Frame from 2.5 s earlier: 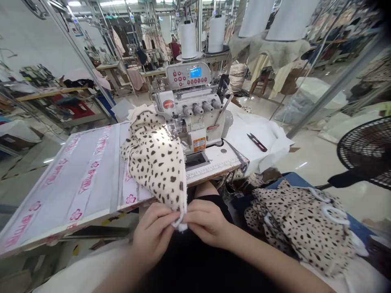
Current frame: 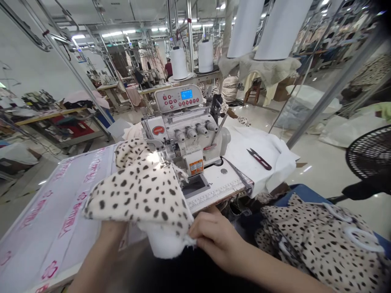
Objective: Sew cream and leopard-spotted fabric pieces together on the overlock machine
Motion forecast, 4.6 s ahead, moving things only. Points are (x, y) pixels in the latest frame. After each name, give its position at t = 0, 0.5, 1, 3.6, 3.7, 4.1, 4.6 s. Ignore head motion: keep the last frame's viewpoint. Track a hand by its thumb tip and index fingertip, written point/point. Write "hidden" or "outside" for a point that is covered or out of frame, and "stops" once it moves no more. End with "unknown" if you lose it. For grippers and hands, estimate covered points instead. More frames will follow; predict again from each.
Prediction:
leopard-spotted hood with cream lining: (144, 194) (136, 170) (136, 163) (111, 220) (109, 256) (118, 238) (70, 285)
right hand: (196, 238)/(193, 245) (185, 201)/(181, 207) (173, 179)/(170, 181) unknown

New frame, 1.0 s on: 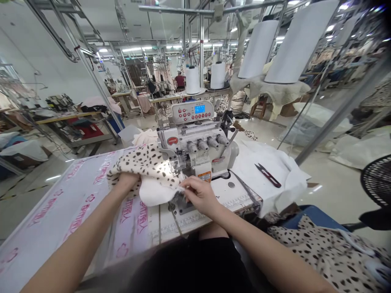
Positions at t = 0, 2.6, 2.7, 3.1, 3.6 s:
leopard-spotted hood with cream lining: (148, 169) (122, 225) (119, 263) (126, 245) (75, 290)
left hand: (149, 158)/(146, 151) outside outside (126, 202)/(120, 199) outside

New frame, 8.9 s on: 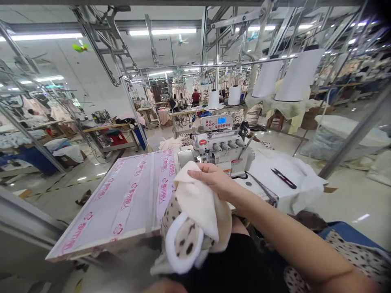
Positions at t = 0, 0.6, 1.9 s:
leopard-spotted piece with ears and cream band: (194, 221) (193, 232) (185, 221)
left hand: (174, 281)/(179, 289) (160, 197)/(168, 194) (198, 173)/(197, 173)
right hand: (190, 173)/(187, 176) (187, 209)/(176, 182) (210, 287)/(207, 286)

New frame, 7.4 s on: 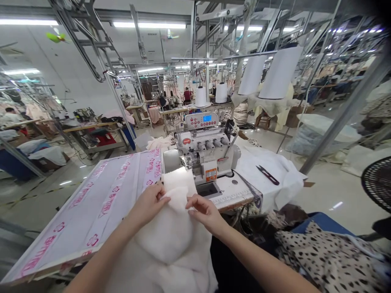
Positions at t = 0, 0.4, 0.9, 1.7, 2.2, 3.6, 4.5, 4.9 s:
leopard-spotted piece with ears and cream band: (174, 179) (174, 179) (136, 215) hidden hidden hidden (152, 201) hidden
cream fabric piece: (171, 240) (160, 246) (170, 234) (176, 214) (183, 218) (184, 214) (180, 213) (180, 214)
left hand: (169, 197)/(163, 199) (165, 189)/(163, 186) (177, 172)/(177, 172) (187, 172)/(184, 176) (187, 172)/(182, 175) (183, 167)/(181, 170) (178, 170)/(172, 174) (178, 170)/(174, 173)
right hand: (189, 212)/(188, 207) (189, 243)/(188, 228) (186, 233)/(183, 225) (191, 230)/(201, 236) (201, 199)/(202, 203) (197, 171)/(196, 173) (198, 217)/(217, 221) (204, 226)/(219, 233)

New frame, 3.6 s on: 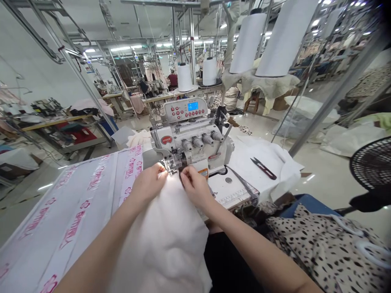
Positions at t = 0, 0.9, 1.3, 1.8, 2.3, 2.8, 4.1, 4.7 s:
leopard-spotted piece with ears and cream band: hidden (119, 235) hidden hidden hidden hidden (140, 285) hidden
cream fabric piece: (168, 240) (161, 244) (162, 245) (159, 238) (155, 232) (115, 276) (104, 242) (127, 284)
left hand: (165, 174)/(163, 177) (158, 179)/(152, 184) (158, 178)/(155, 181) (155, 160)/(153, 159) (142, 190)/(137, 184) (108, 199)/(107, 191) (117, 250)/(111, 237) outside
right hand: (183, 178)/(182, 179) (186, 249)/(210, 246) (194, 257)/(214, 263) (185, 215)/(198, 224) (183, 228)/(193, 231) outside/(171, 270) outside outside

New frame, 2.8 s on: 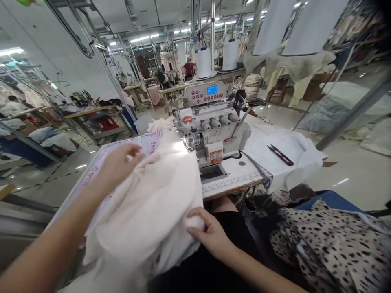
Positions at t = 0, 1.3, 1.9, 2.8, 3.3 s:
cream fabric piece: (150, 212) (141, 191) (159, 215) (169, 220) (170, 222)
left hand: (142, 161)/(141, 157) (148, 200)/(142, 192) (187, 274)/(189, 259) (193, 292)/(204, 288) outside/(207, 285)
right hand: (188, 230)/(189, 217) (193, 271)/(189, 260) outside (209, 285)/outside (221, 281)/outside

